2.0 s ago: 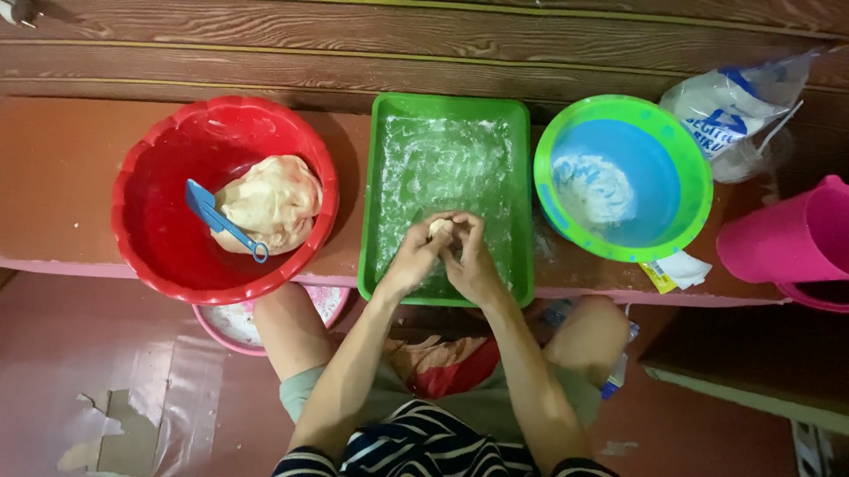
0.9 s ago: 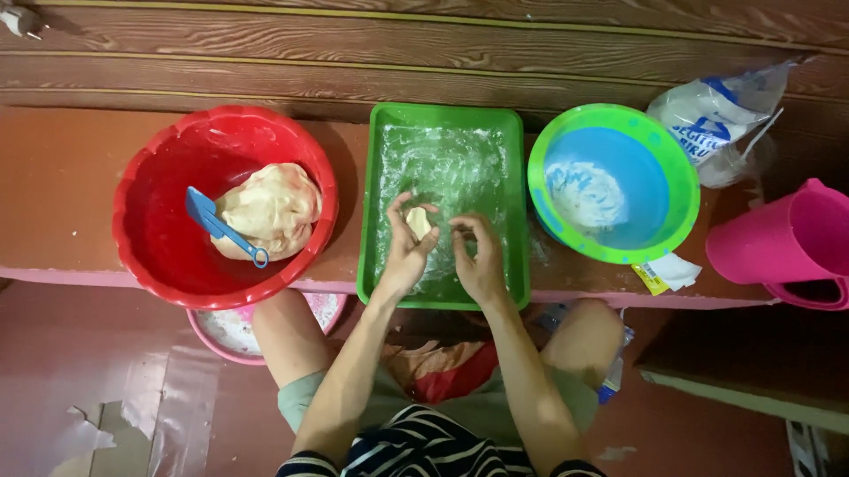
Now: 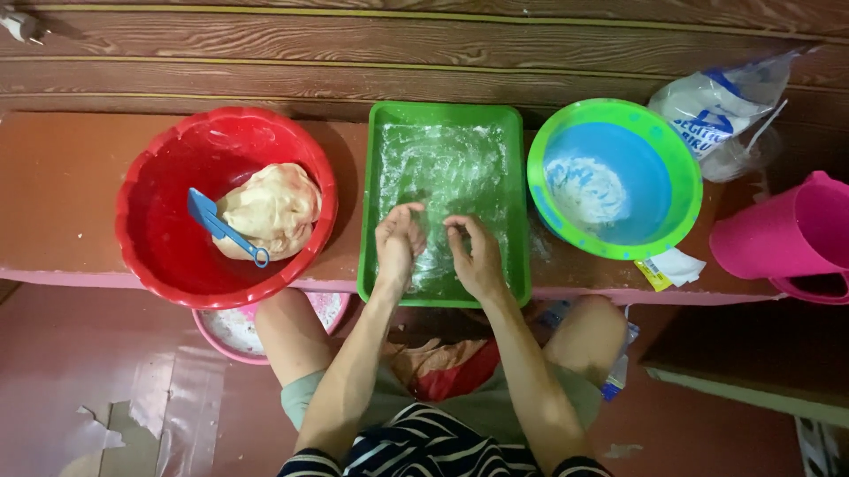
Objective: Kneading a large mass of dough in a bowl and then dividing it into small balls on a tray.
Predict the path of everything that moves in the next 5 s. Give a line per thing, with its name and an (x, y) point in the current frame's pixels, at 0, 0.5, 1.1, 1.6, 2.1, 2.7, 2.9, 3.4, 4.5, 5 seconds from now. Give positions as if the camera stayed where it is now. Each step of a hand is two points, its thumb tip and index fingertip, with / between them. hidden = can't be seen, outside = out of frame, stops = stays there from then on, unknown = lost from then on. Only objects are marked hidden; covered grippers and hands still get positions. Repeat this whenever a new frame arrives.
small piece of pale dough: (432, 240) (451, 263) (451, 265) (450, 266) (458, 246) (429, 209) (437, 210) (432, 214) (441, 217) (467, 217)
left hand: (400, 207)/(420, 206) (435, 235)/(441, 207) (428, 226)/(437, 174) (420, 211)/(434, 163) (447, 232)/(458, 177) (439, 212)/(435, 194) (425, 207)/(423, 196) (438, 214)/(432, 204) (431, 215)/(432, 211) (335, 198)/(339, 207)
right hand: (451, 227)/(444, 223) (446, 223)/(458, 169) (455, 256)/(461, 190) (476, 243)/(483, 198) (484, 194)/(498, 158) (437, 225)/(438, 195) (440, 219)/(438, 194) (433, 225)/(433, 199) (436, 218)/(433, 214) (451, 211)/(457, 210)

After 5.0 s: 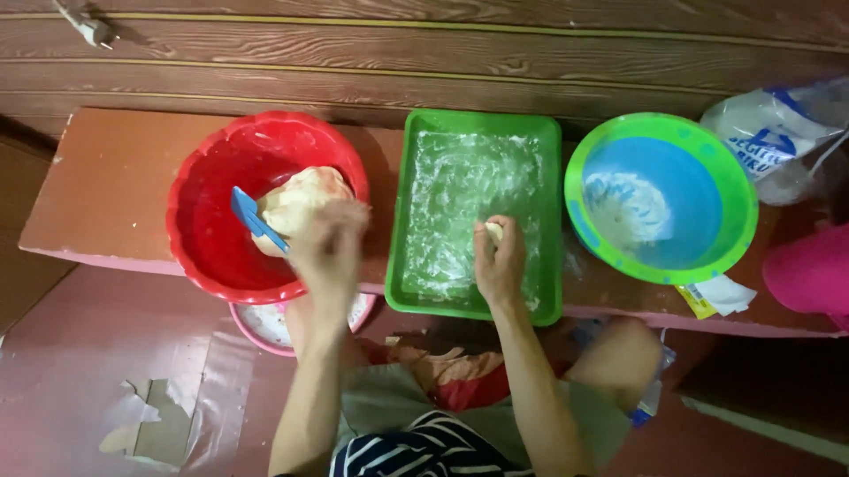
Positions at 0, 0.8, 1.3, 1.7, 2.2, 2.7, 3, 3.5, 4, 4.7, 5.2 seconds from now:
small piece of pale dough: (494, 232) (505, 243) (479, 245) (463, 241) (464, 239) (465, 238) (473, 239) (479, 242) (444, 219) (491, 229) (489, 227)
left hand: (363, 210)/(367, 219) (469, 260)/(478, 228) (493, 259)/(495, 228) (464, 237)/(478, 231) (476, 244)/(476, 222) (454, 231)/(473, 255) (458, 243)/(480, 216) (500, 254)/(499, 241) (441, 214)/(459, 224) (478, 246)/(472, 191) (472, 228)/(485, 213)
right hand: (477, 225)/(484, 224) (493, 236)/(509, 207) (471, 236)/(474, 203) (492, 224)/(484, 206) (489, 219)/(479, 210) (471, 222)/(437, 237) (463, 231)/(456, 266) (473, 234)/(467, 233) (460, 251)/(478, 205) (486, 231)/(476, 219) (505, 215)/(479, 220)

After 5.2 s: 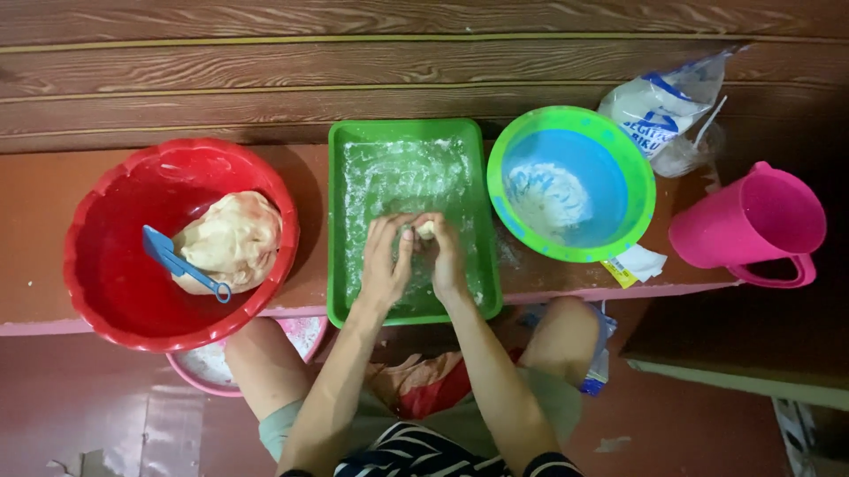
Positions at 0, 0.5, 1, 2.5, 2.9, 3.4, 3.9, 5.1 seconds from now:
small piece of pale dough: (424, 229) (408, 230) (381, 229) (392, 235) (404, 236) (424, 235) (389, 228) (401, 231)
left hand: (408, 233)/(419, 216) (411, 224)/(418, 215) (378, 226)/(395, 222) (393, 229)/(406, 236) (393, 249)/(425, 219) (432, 238)/(433, 237) (388, 225)/(406, 225) (391, 244)/(417, 207)
right hand: (437, 216)/(415, 224) (420, 223)/(424, 190) (440, 214)/(437, 194) (417, 227)/(412, 231) (400, 235)/(379, 267) (418, 231)/(407, 239) (396, 252)/(405, 205) (392, 230)/(389, 247)

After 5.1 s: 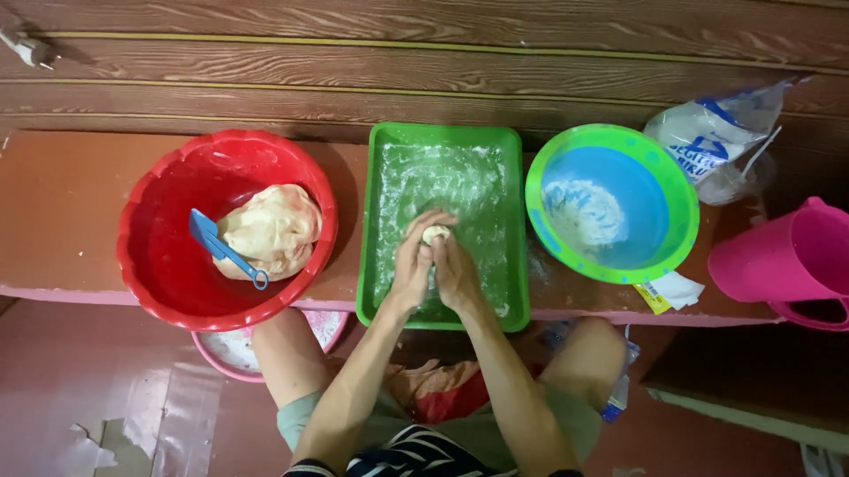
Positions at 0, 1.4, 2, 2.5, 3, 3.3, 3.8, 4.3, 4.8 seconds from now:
small piece of pale dough: (435, 235) (436, 236) hidden hidden (458, 312) (450, 318) (450, 306) (438, 272) (430, 287)
left hand: (426, 246)/(453, 213) (453, 230)/(462, 233) (435, 261)/(450, 225) (436, 285)/(441, 220) (427, 288)/(433, 213) (432, 288)/(442, 198) (429, 270)/(445, 177) (404, 232)/(441, 166) (393, 234)/(443, 165)
right hand: (427, 234)/(420, 249) (428, 259)/(435, 222) (474, 228)/(473, 194) (473, 247)/(481, 198) (469, 254)/(487, 201) (478, 282)/(492, 222) (481, 280)/(487, 238) (508, 206)/(507, 179) (474, 289)/(476, 230)

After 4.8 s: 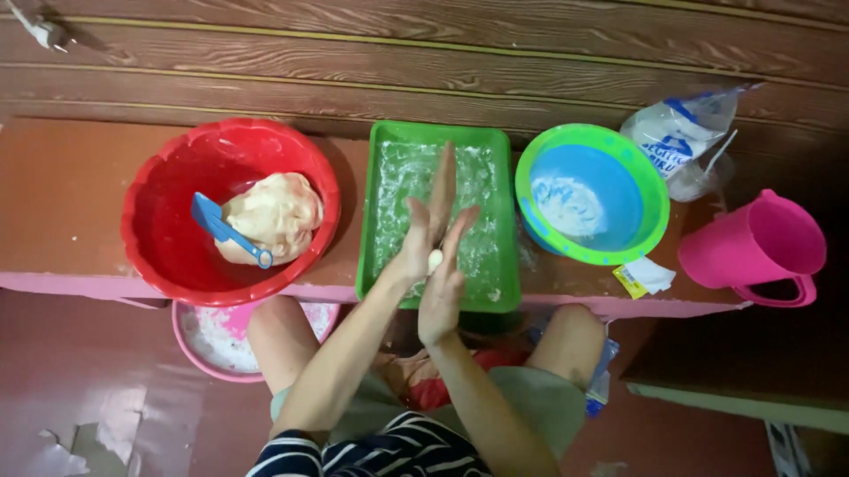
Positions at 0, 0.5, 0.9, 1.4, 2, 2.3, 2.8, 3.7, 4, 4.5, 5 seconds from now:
small piece of pale dough: (435, 260) (440, 262) (480, 251) (469, 241) (472, 244) (439, 254) (494, 246) (468, 246) (462, 246) (434, 235) (440, 225)
left hand: (406, 204)/(448, 148) (413, 217)/(452, 150) (473, 265)/(470, 204) (444, 239)/(474, 205) (453, 250)/(475, 191) (426, 203)/(449, 152) (510, 297)/(481, 205) (460, 223)/(485, 208) (478, 256)/(476, 242) (435, 213)/(438, 218) (436, 211)/(446, 226)
right hand: (475, 262)/(474, 213) (468, 243)/(475, 195) (517, 180)/(520, 152) (501, 205)/(517, 176) (492, 202)/(494, 172) (461, 227)/(461, 178) (529, 175)/(524, 136) (486, 208)/(506, 183) (479, 200)/(457, 192) (428, 253)/(426, 242) (428, 234)/(418, 237)

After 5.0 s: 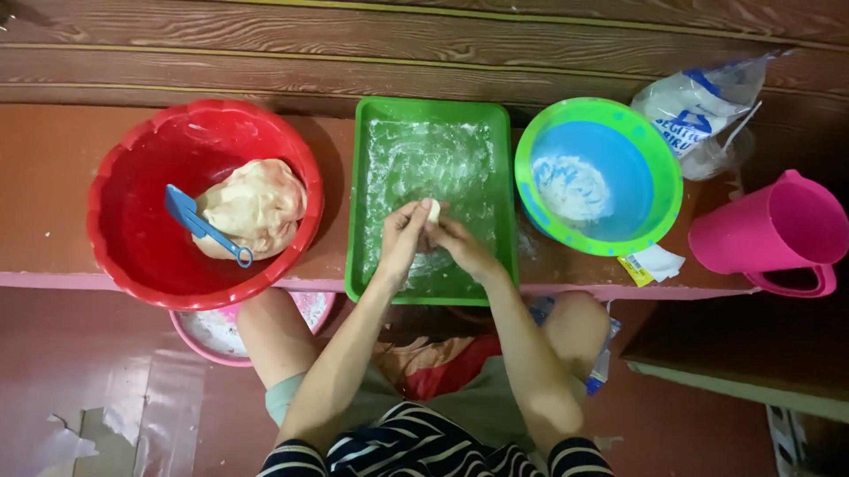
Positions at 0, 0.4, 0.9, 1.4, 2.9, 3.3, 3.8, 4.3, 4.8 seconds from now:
left hand: (428, 195)/(440, 211) (433, 194)/(444, 221) (440, 198)/(452, 202) (437, 194)/(436, 173) (404, 188)/(407, 172) (435, 204)/(430, 176) (454, 220)/(463, 199) (430, 207)/(434, 191) (455, 218)/(463, 229)
right hand: (419, 222)/(409, 225) (431, 216)/(417, 222) (434, 218)/(429, 229) (433, 222)/(428, 239) (434, 238)/(419, 221) (432, 233)/(422, 219) (443, 217)/(453, 194) (439, 224)/(446, 203) (441, 228)/(436, 259)

